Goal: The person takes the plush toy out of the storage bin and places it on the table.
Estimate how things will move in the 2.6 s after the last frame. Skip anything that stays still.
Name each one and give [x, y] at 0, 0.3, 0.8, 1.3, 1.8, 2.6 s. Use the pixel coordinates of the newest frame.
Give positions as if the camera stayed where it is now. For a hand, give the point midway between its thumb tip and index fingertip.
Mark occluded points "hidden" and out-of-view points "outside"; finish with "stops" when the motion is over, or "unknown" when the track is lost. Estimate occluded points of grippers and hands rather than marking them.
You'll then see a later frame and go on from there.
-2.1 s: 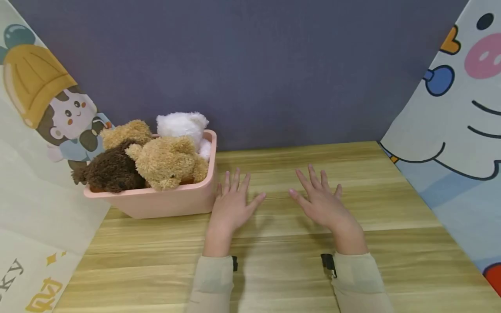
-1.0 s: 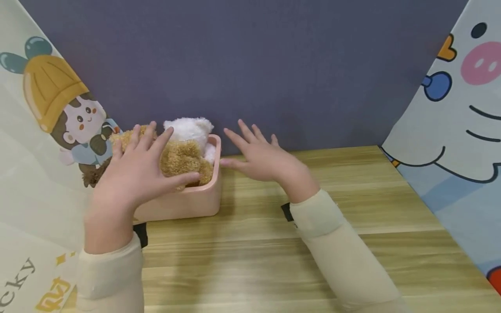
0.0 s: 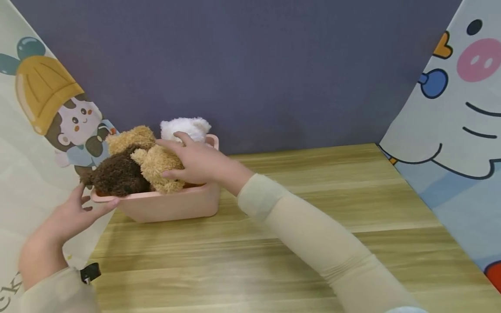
tan teddy bear: [164, 170] [164, 170] [162, 172] [169, 165] [185, 140] [249, 104]
left hand: [94, 189] [106, 188] stops
right hand: [156, 157] [158, 164] [162, 164] [174, 147] [199, 107] [266, 71]

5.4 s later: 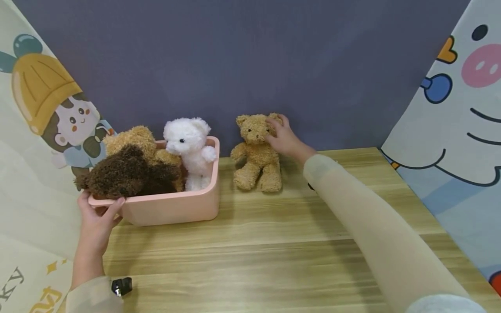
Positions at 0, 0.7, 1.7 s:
right hand: [267, 125] [259, 110] [210, 101]

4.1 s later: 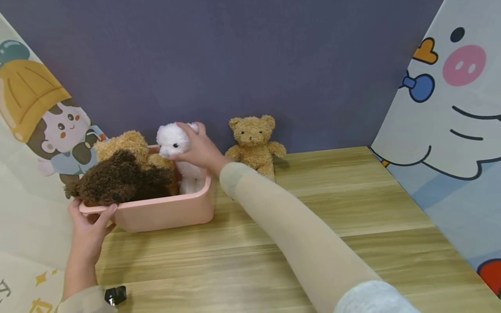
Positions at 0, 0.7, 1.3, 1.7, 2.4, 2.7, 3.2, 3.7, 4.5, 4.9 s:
white teddy bear: [183, 160] [183, 160] [183, 162] [180, 157] [179, 155] [183, 155] [196, 131] [220, 115] [276, 137] [308, 139]
right hand: [171, 138] [164, 136] [168, 140] [170, 143] [168, 138] [170, 127] [200, 93] [240, 74] [289, 97] [309, 104]

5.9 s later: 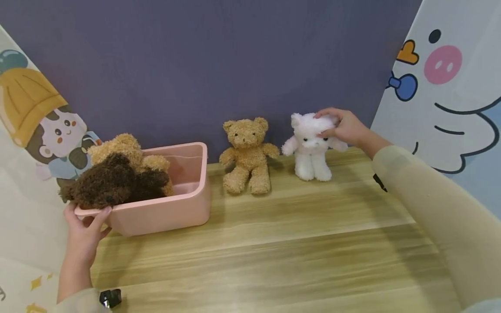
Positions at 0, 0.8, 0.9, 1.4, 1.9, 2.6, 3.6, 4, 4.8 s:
white teddy bear: [312, 147] [314, 155] [313, 157] [309, 159] [303, 153] [301, 148] stops
right hand: [319, 125] [319, 130] [318, 134] [310, 139] [306, 134] [306, 128] [306, 114] [304, 100] [253, 95]

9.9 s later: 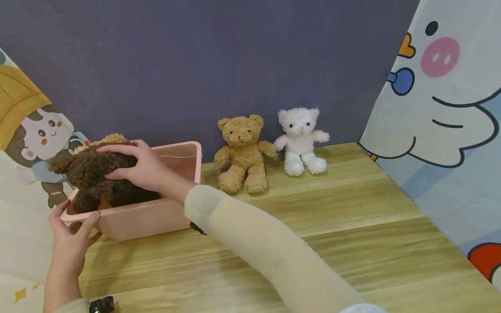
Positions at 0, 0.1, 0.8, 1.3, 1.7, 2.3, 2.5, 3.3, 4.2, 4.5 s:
dark brown teddy bear: [106, 176] [108, 173] [138, 153] [167, 143] [207, 147] [280, 149] [307, 153] [355, 169] [315, 172] [318, 172]
right hand: [99, 162] [106, 155] [159, 125] [215, 129] [267, 135] [334, 139] [356, 138] [381, 131] [323, 146] [327, 146]

